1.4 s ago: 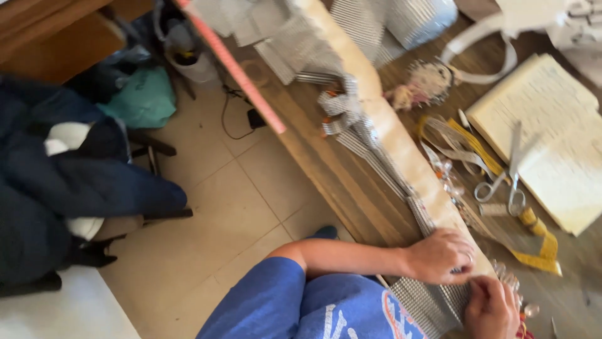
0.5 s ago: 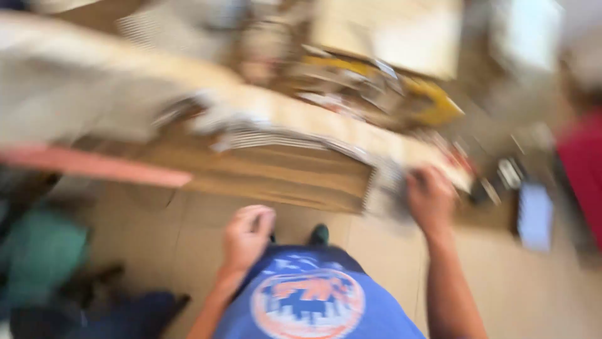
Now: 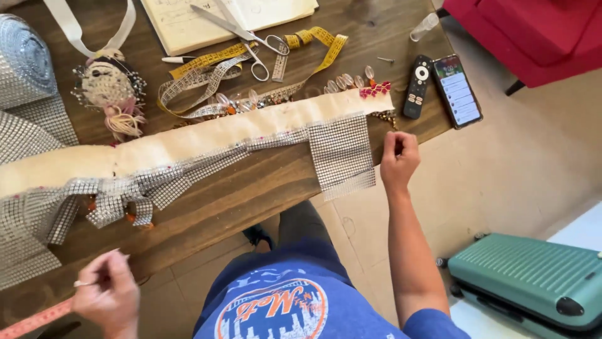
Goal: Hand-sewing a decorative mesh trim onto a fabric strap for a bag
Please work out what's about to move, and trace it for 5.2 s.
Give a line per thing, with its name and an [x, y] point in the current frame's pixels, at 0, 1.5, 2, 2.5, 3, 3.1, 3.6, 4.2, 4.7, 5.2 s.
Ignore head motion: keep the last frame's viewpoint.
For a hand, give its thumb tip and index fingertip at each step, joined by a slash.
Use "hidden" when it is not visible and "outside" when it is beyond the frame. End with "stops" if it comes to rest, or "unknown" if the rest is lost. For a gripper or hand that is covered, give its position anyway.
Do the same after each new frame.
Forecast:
left hand: [110, 253]/[112, 253] [134, 248]/[136, 257] unknown
right hand: [392, 133]/[391, 140] [385, 123]/[385, 130] [385, 122]/[385, 128] [387, 124]/[387, 130] [386, 125]/[387, 129] [387, 127]/[387, 130] [384, 116]/[388, 106] [371, 123]/[373, 116] [339, 113]/[341, 112] [341, 114]/[343, 112]

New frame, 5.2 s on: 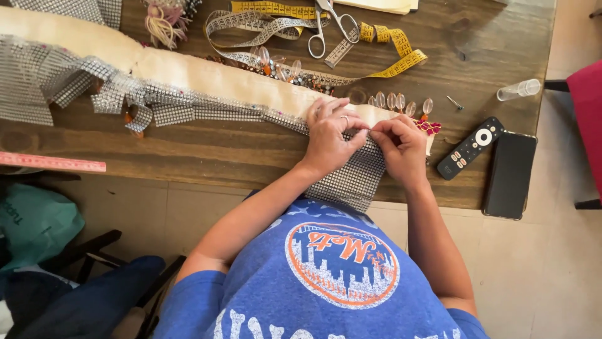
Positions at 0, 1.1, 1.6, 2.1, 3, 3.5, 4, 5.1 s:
silver scissors: [325, 11] outside [421, 67] [402, 173] [378, 162] [363, 175] [423, 158] [385, 19]
left hand: [366, 133]/[366, 130] [358, 131]/[361, 130] [360, 129]/[364, 130] [362, 126]/[364, 128] [363, 141]/[365, 135] [359, 135]/[359, 132] [327, 105]/[322, 110] [362, 127]/[356, 124]
right hand: [371, 131]/[374, 131] [318, 37]/[333, 19] [404, 110]/[412, 83] [400, 206]/[421, 193] [383, 190]/[395, 170] [370, 197]/[385, 177] [416, 183]/[435, 174] [396, 106]/[394, 101]

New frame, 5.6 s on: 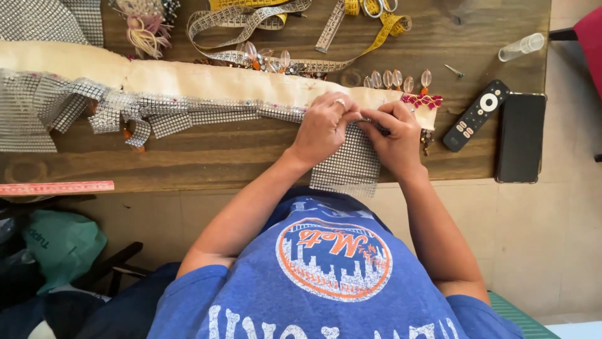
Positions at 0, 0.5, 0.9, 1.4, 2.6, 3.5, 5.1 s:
cream fabric strap with silver mesh trim: [139, 79] [139, 80] [141, 77] [229, 81] [167, 78] [165, 95] [203, 65]
left hand: [362, 114]/[355, 115] [371, 117]/[362, 121] [364, 126]/[363, 112] [259, 205]/[249, 203] [207, 195]/[218, 191] [268, 154]/[271, 126] [145, 168]/[150, 168]
right hand: [360, 122]/[363, 112] [363, 118]/[364, 119] [369, 116]/[371, 116] [366, 115]/[369, 116] [360, 121]/[363, 122] [306, 110]/[299, 99] [228, 169]/[228, 168]

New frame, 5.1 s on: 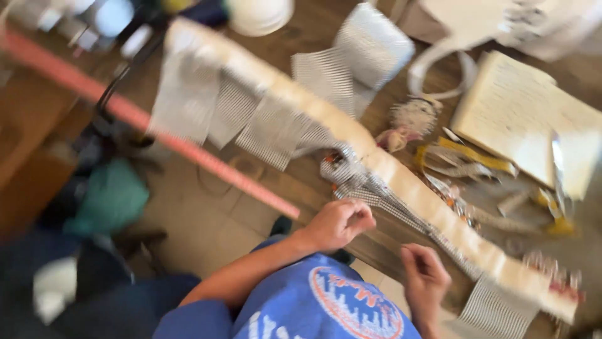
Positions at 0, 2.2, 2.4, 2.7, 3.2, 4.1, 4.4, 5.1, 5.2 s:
cone of cream thread with blue core: hidden hidden outside [496, 338] [462, 246] [478, 247] [463, 250] [471, 269] [465, 290]

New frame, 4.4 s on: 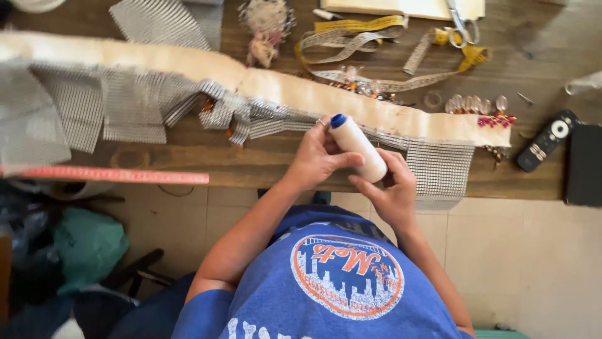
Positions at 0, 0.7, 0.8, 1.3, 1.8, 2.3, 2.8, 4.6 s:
cone of cream thread with blue core: [357, 148] [367, 163] [365, 187] [344, 168] [350, 152] stops
left hand: [361, 161]/[349, 125] [321, 137]/[306, 129] [329, 131]/[313, 129] [347, 142]/[320, 140] [332, 115]/[329, 101] [294, 33]/[288, 28] [337, 84]/[338, 71] [287, 111]/[293, 106]
right hand: [352, 180]/[374, 151] [366, 198]/[360, 169] [354, 226]/[347, 189] [322, 170]/[337, 158] [352, 159]/[387, 111] [357, 99]/[350, 96] [369, 65]/[361, 73] unknown

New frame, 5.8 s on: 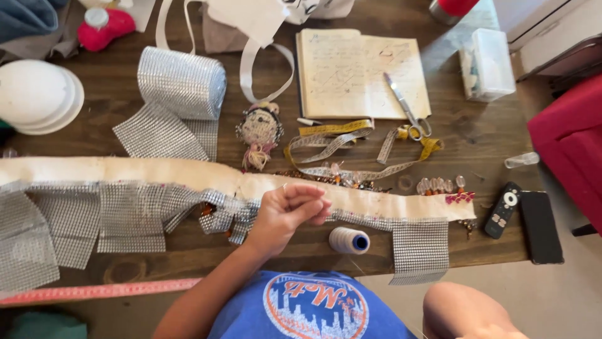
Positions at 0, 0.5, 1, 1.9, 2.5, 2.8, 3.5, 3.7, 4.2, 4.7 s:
white gooseneck desk lamp: [38, 96] [38, 96] [38, 96] [38, 96] [38, 96] [38, 96] [36, 53] [69, 62] [73, 69] [73, 69]
left hand: [321, 204]/[323, 194] [308, 194]/[305, 188] [309, 192]/[309, 183] [196, 206]/[196, 206] [137, 181]/[135, 175] [141, 183]/[136, 173] [28, 75]/[16, 71] [65, 74]/[62, 71] [26, 76]/[15, 69] outside

